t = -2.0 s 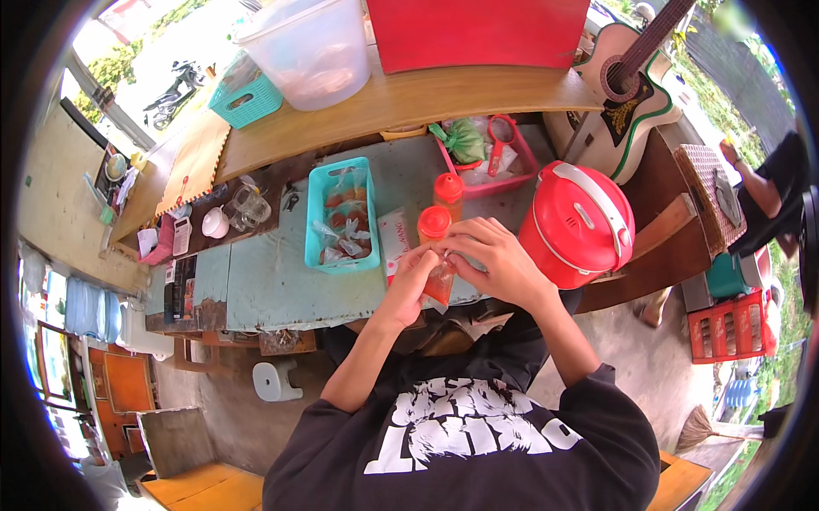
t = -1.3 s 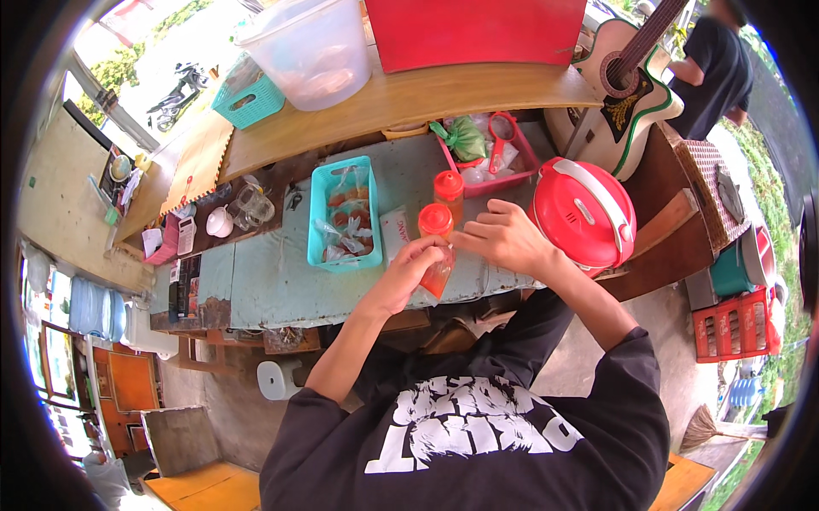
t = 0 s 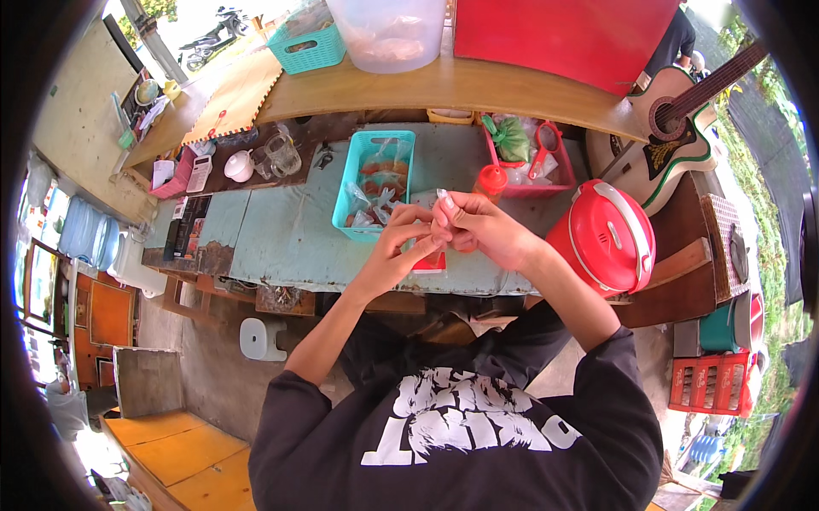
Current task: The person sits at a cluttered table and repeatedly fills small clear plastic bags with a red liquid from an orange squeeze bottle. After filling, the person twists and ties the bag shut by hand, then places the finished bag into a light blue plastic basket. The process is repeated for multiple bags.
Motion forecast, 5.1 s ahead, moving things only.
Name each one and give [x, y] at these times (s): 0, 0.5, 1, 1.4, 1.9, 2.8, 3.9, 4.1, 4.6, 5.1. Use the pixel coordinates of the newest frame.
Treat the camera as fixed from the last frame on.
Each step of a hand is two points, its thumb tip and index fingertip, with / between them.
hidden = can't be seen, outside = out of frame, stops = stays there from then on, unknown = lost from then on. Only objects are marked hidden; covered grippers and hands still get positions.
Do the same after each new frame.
small clear plastic bag of red sauce: [433, 233] [427, 245] [436, 237] [435, 249] [430, 247] [424, 246] [445, 258] [445, 263] [442, 263] [436, 260]
left hand: [441, 243]/[445, 243] [436, 248]/[436, 243] [444, 233]/[442, 225] [443, 237]/[454, 233] [442, 246]/[453, 245] [432, 246]/[432, 245] [453, 235]/[464, 246] [453, 239]/[460, 252] [452, 239]/[453, 255] [444, 237]/[449, 254]
right hand: [446, 197]/[446, 225] [452, 211]/[459, 234] [454, 215]/[439, 216] [463, 206]/[455, 222] [461, 209]/[458, 225] [465, 210]/[485, 234] [481, 189]/[492, 217] [479, 191]/[493, 219] stops

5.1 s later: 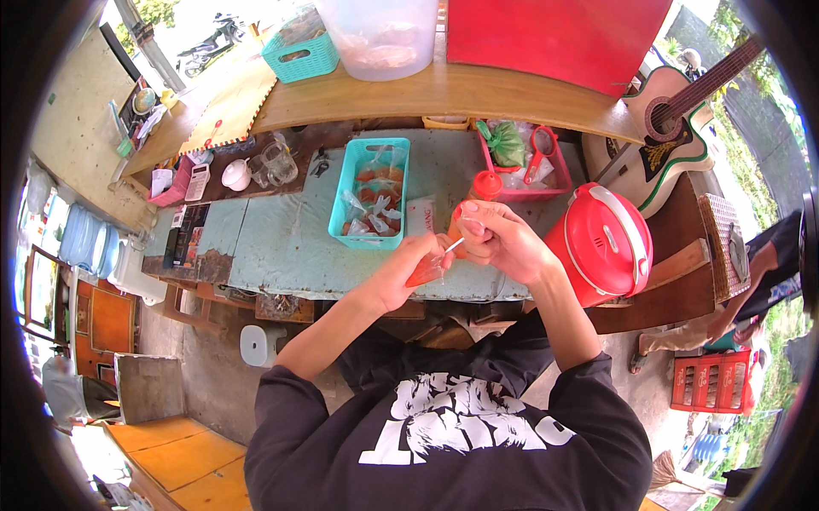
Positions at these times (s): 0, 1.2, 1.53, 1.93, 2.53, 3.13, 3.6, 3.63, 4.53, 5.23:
small clear plastic bag of red sauce: [430, 267] [439, 251] [427, 234] [439, 239] [387, 246] [376, 223] hidden hidden hidden hidden
left hand: [439, 245]/[443, 261] [434, 234]/[444, 241] [415, 225]/[422, 220] [427, 237]/[426, 225] [404, 248]/[391, 234] [379, 225]/[370, 215] [422, 269]/[423, 258] [426, 267]/[427, 255] [424, 250]/[428, 240] [402, 216]/[392, 204]
right hand: [471, 203]/[487, 231] [473, 190]/[451, 202] [429, 240]/[428, 222] [435, 251]/[444, 229] [417, 276]/[417, 245] [447, 278]/[445, 259] [463, 267]/[468, 248] [465, 266]/[472, 245] [453, 234]/[474, 203] [457, 232]/[478, 201]

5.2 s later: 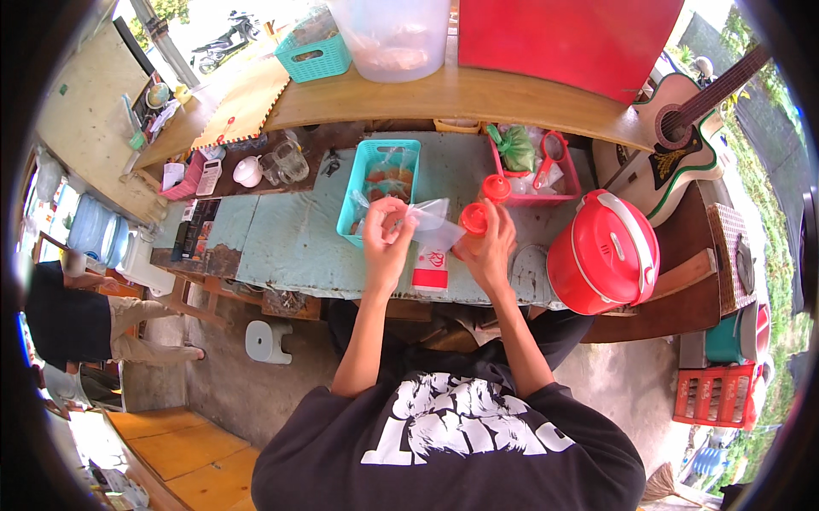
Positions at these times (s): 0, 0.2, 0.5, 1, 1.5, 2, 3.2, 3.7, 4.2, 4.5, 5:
small empty clear plastic bag: [431, 225] [425, 231] [436, 227] [444, 259] [454, 243] [453, 229] [435, 251] [440, 248] [442, 252] [454, 247] [466, 260]
left hand: [410, 217]/[400, 205] [393, 219]/[389, 206] [414, 220]/[406, 199] [416, 270]/[418, 260] [447, 269]/[438, 240] [426, 226]/[433, 234] [414, 258]/[416, 259] [438, 255]/[433, 250] [450, 272]/[443, 256] [451, 259]/[446, 251] [457, 272]/[456, 262]
right hand: [465, 235]/[486, 204] [448, 241]/[465, 206] [450, 222]/[446, 222] [460, 262]/[459, 259] [469, 247]/[468, 241] [474, 238]/[474, 231] [458, 267]/[481, 240] [449, 241]/[465, 223] [453, 253]/[450, 247] [463, 253]/[463, 245] [469, 267]/[472, 260]

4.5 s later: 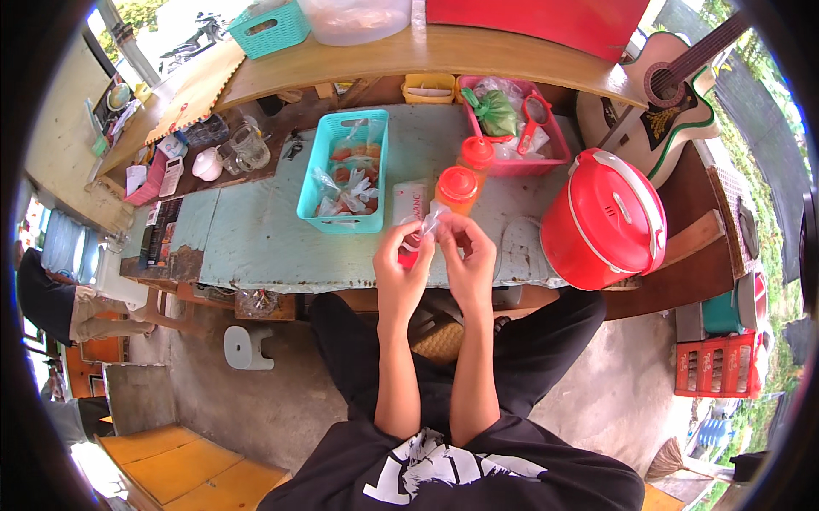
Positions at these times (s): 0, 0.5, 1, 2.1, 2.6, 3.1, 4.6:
small empty clear plastic bag: [431, 221] [447, 235] [446, 239] [428, 239] [446, 244] [430, 240] [446, 256]
left hand: [430, 235]/[423, 226] [438, 250]/[436, 239] [432, 251]/[429, 243] [420, 247]/[420, 242] [440, 255]/[433, 247] [428, 244]/[432, 242] [433, 252]/[442, 255]
right hand: [443, 227]/[442, 218] [452, 244]/[454, 236] [448, 250]/[457, 230] [433, 256]/[443, 247] [458, 245]/[459, 238] [441, 247]/[444, 242] [461, 241]/[447, 252]

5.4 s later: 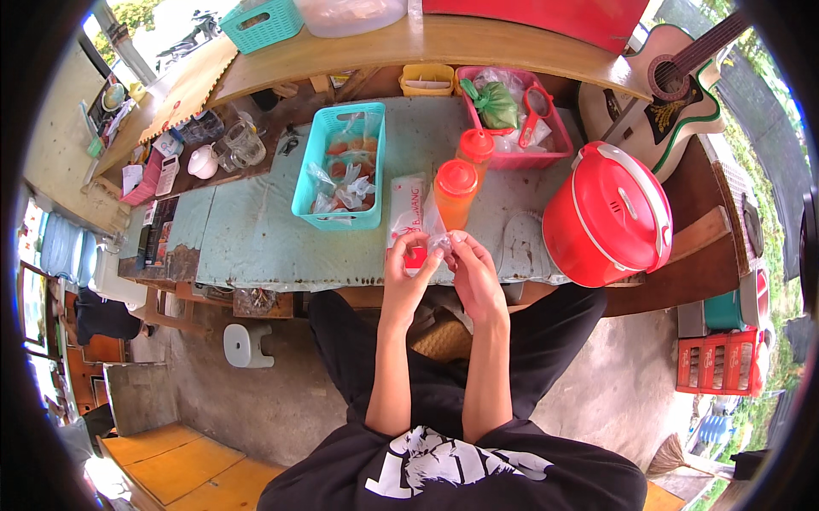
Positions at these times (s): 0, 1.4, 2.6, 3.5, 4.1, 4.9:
small empty clear plastic bag: [435, 238] [418, 235] [419, 226] [438, 238] [425, 243] [433, 251]
left hand: [436, 250]/[429, 241] [414, 250]/[407, 240] [427, 249]/[420, 241] [423, 247]/[419, 239] [430, 251]/[431, 244] [415, 242]/[425, 243]
right hand: [454, 235]/[445, 239] [435, 249]/[440, 237] [446, 235]/[439, 229] [446, 239]/[437, 242] [451, 235]/[442, 245] [444, 240]/[436, 246]

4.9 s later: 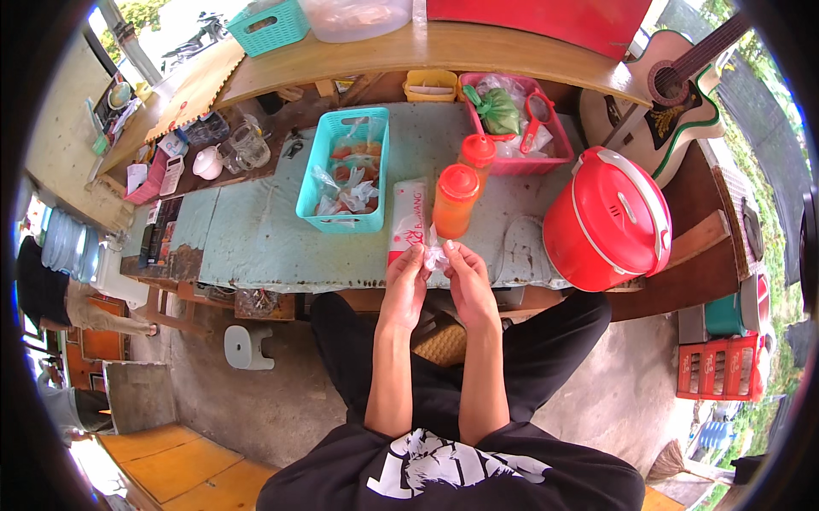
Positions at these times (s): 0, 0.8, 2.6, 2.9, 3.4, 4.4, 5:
small empty clear plastic bag: [435, 254] [438, 244] [437, 241] [424, 230] [423, 230] [436, 252] [444, 247]
left hand: [417, 246]/[427, 247] [429, 255]/[421, 248] [424, 250]/[425, 238] [418, 242]/[417, 237] [436, 248]/[432, 243] [426, 258]/[431, 255] [438, 252]/[428, 242]
right hand: [446, 244]/[438, 250] [438, 255]/[450, 231] [448, 246]/[458, 244] [432, 254]/[437, 244] [446, 246]/[449, 240] [453, 240]/[438, 248] [458, 240]/[457, 242]

